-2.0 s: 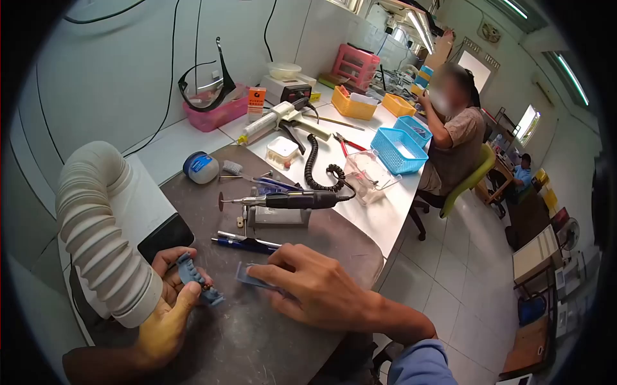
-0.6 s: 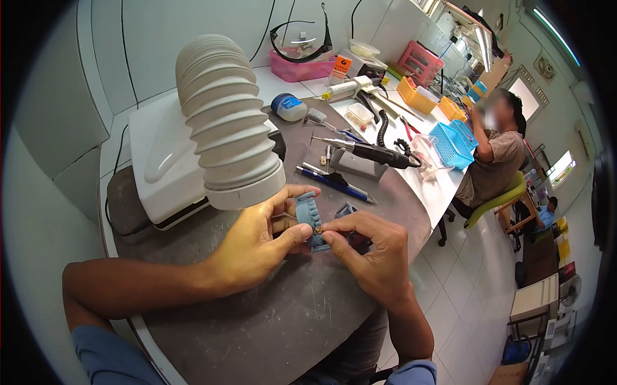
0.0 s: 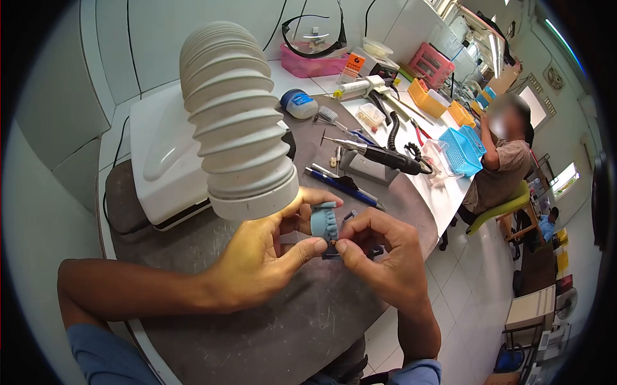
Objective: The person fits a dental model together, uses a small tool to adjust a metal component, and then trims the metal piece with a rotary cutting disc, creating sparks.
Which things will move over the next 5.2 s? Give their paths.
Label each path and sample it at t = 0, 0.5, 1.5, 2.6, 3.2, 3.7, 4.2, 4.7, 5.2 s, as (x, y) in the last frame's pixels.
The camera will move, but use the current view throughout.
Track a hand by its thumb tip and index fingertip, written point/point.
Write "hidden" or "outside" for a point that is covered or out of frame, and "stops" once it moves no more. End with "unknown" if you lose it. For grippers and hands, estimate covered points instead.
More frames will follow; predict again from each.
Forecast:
blue dental model half with gold metal abutment: (325, 226) (309, 212) (307, 206) (306, 203) (309, 206) (308, 209) (308, 205) (310, 206) (315, 213)
plain blue opposing dental model half: (353, 219) (353, 219) (353, 219) (353, 219) (353, 219) (353, 219) (353, 219) (365, 229) (339, 204)
small metal screwdriver: (338, 157) (338, 157) (335, 163) (337, 213) (337, 212) (333, 220) (359, 173) stops
left hand: (327, 248)/(330, 204) (311, 220)/(309, 187) (307, 212)/(303, 178) (308, 212)/(303, 177) (309, 215)/(306, 178) (310, 218)/(307, 182) (315, 212)/(311, 179) (312, 211)/(310, 179) (311, 219)/(311, 197)
right hand: (341, 245)/(342, 241) (380, 165)/(375, 158) (351, 158)/(344, 153) (361, 208)/(357, 198) (349, 214)/(350, 197) (350, 220)/(351, 207) (376, 179)/(372, 169) (374, 237)/(380, 222) (347, 224)/(347, 193)

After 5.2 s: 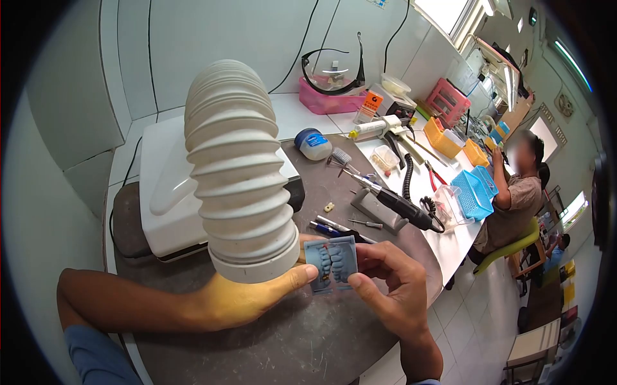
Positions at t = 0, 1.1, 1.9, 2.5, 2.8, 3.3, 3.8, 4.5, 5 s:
blue dental model half with gold metal abutment: (318, 265) (322, 269) (325, 275) (330, 283) (329, 291) (334, 295) stops
plain blue opposing dental model half: (342, 262) (347, 270) (344, 263) (343, 266) (335, 275) (337, 278) (341, 270) (344, 280) (343, 274)
left hand: (313, 272)/(316, 247) (319, 277)/(318, 250) (324, 293)/(318, 255) (328, 303)/(315, 265) (307, 305)/(351, 253) (313, 299)/(349, 266) (306, 294)/(346, 251) (311, 297)/(348, 266) (303, 301)/(346, 257)
right hand: (349, 278)/(352, 246) (348, 288)/(350, 250) (336, 296)/(359, 243) (335, 300)/(362, 250) (339, 300)/(357, 256) (343, 297)/(364, 252) (347, 302)/(369, 258) (350, 302)/(370, 267) (345, 303)/(369, 257)

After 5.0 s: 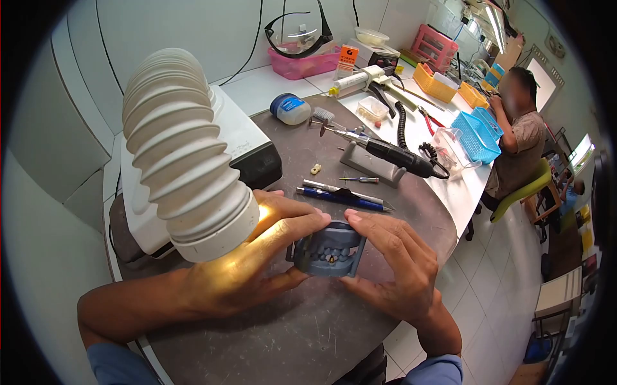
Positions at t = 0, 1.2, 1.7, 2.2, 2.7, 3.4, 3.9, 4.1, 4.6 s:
blue dental model half with gold metal abutment: (326, 264) (323, 270) (321, 269) (301, 235) (300, 233) (293, 219) (303, 222) (297, 231) (300, 242)
plain blue opposing dental model half: (330, 240) (326, 250) (326, 245) (309, 218) (337, 205) (328, 197) stops
black rotary handpiece with cutting disc: (387, 151) (387, 151) (387, 151) (387, 151) (387, 151) (375, 140) (385, 206) (375, 221) (376, 232)
left hand: (296, 276)/(327, 220) (315, 294)/(328, 239) (321, 287)/(328, 217) (295, 247)/(294, 215) (300, 236)/(305, 196) (275, 208)/(310, 197) (293, 233)/(290, 210) (299, 252)/(291, 223) (297, 262)/(292, 234)
right hand: (344, 272)/(356, 216) (344, 267)/(345, 216) (340, 272)/(349, 222) (336, 239)/(341, 214) (361, 214)/(370, 195) (368, 141)/(369, 124) (341, 229)/(382, 216) (331, 252)/(363, 220) (335, 244)/(376, 231)

